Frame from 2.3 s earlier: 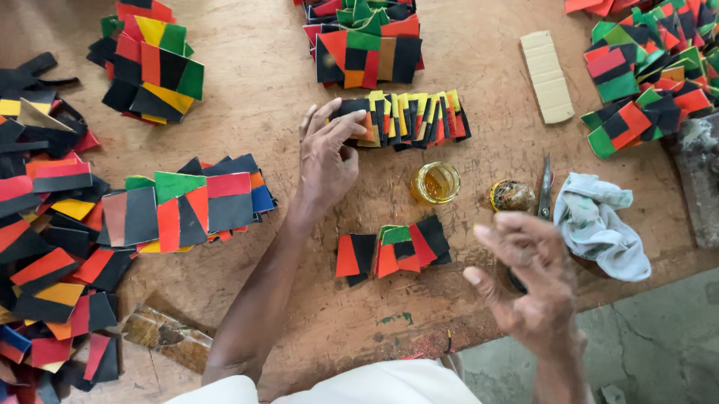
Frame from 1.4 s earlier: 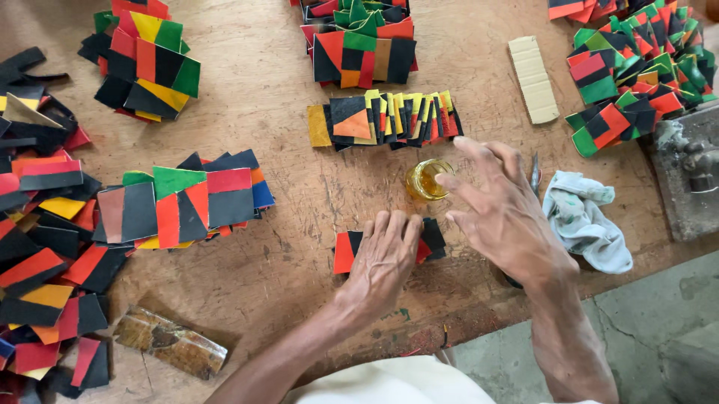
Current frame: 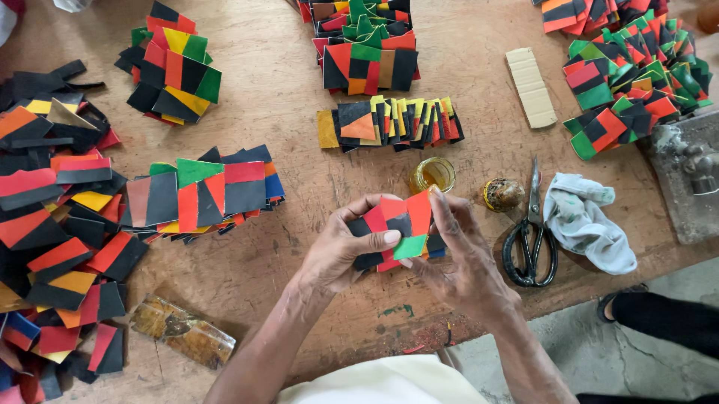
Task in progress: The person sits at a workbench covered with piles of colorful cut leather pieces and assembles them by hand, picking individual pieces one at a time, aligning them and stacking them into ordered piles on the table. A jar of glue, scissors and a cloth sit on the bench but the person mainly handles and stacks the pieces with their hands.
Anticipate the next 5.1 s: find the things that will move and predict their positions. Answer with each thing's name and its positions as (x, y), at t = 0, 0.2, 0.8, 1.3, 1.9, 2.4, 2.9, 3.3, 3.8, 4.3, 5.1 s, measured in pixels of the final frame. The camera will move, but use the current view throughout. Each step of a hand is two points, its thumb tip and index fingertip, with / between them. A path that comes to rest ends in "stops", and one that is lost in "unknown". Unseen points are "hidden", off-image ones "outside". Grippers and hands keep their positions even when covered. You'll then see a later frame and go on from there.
red, black and green patchwork leather piece: (391, 229) (389, 229) (377, 208) (394, 228) (342, 143) (337, 111) (329, 109) stops
small red and black leather piece: (357, 242) (357, 242) (357, 242) (357, 242) (357, 242) (357, 242) (357, 242) (362, 245) (345, 237) (372, 232) (378, 226)
left hand: (394, 237)/(396, 205) (392, 232)/(392, 202) (384, 214)/(378, 185) (396, 235)/(395, 193) (344, 163)/(344, 154) (337, 138)/(355, 130) (361, 234)/(366, 213) (361, 269)/(358, 239) (343, 240)/(347, 234) (369, 239)/(369, 218) (375, 231)/(377, 208)
right hand: (404, 265)/(433, 191) (402, 271)/(429, 196) (403, 276)/(409, 234) (411, 239)/(431, 174) (425, 277)/(418, 245) (447, 262)/(448, 229) (446, 227)/(440, 186) (446, 216)/(442, 188) (505, 238)/(559, 203) (390, 292)/(401, 218) (384, 287)/(397, 226)

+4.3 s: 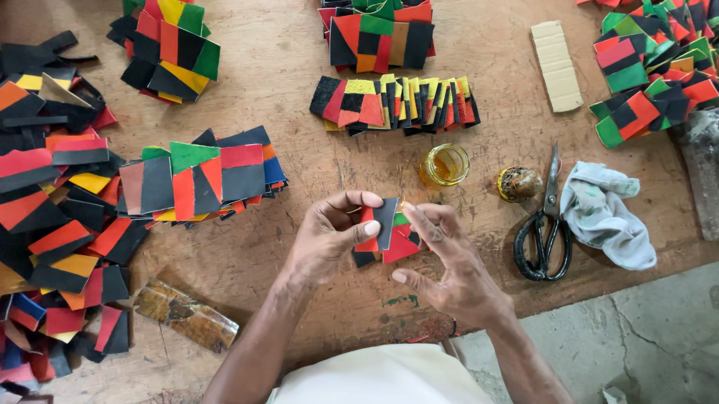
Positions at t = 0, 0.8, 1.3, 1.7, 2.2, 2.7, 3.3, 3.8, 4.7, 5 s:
small red and black leather piece: (379, 223) (385, 218) (370, 190) (359, 100) stops
black, tan, red and green patchwork leather piece: (404, 240) (404, 240) (404, 240) (404, 240) (417, 221) (417, 231) (366, 174) (374, 186) (379, 194) (364, 176)
left hand: (374, 227)/(376, 205) (382, 220)/(384, 195) (366, 187)/(365, 164) (358, 116)/(366, 112) (402, 239)/(405, 205) (402, 238)/(408, 233) (373, 196)/(371, 173) (378, 202)/(377, 186) (387, 207)/(383, 189) (374, 191)/(370, 180)
right hand: (395, 282)/(409, 208) (389, 277)/(405, 218) (411, 287)/(405, 252) (433, 274)/(435, 235) (462, 213)/(453, 171) (470, 201)/(462, 173) (444, 246)/(467, 197) (406, 240)/(422, 181) (419, 199)/(432, 151) (411, 258)/(396, 234)

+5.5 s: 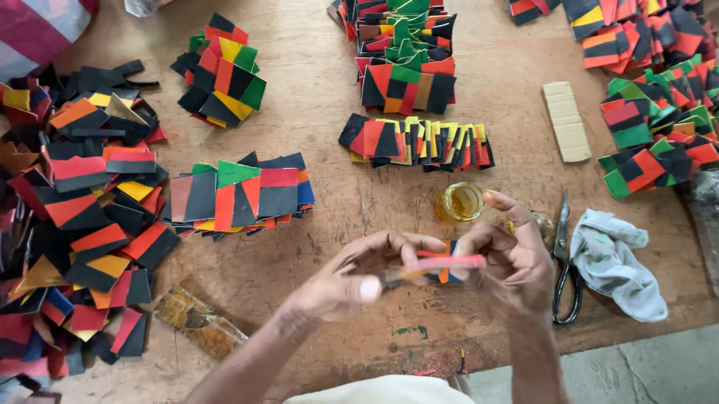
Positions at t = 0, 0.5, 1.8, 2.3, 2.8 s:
black, tan, red and green patchwork leather piece: (433, 266) (377, 167) (358, 136) stops
small black and brown leather piece: (380, 271) (380, 271) (379, 273) (369, 255) (403, 247)
left hand: (382, 293)/(403, 264) (353, 194)/(374, 157) (376, 295)/(373, 248) (364, 266)/(360, 254) (397, 250)/(398, 229)
right hand: (458, 269)/(491, 194) (457, 238)/(528, 159) (467, 249)/(466, 209) (479, 253)/(476, 221) (423, 304)/(440, 235)

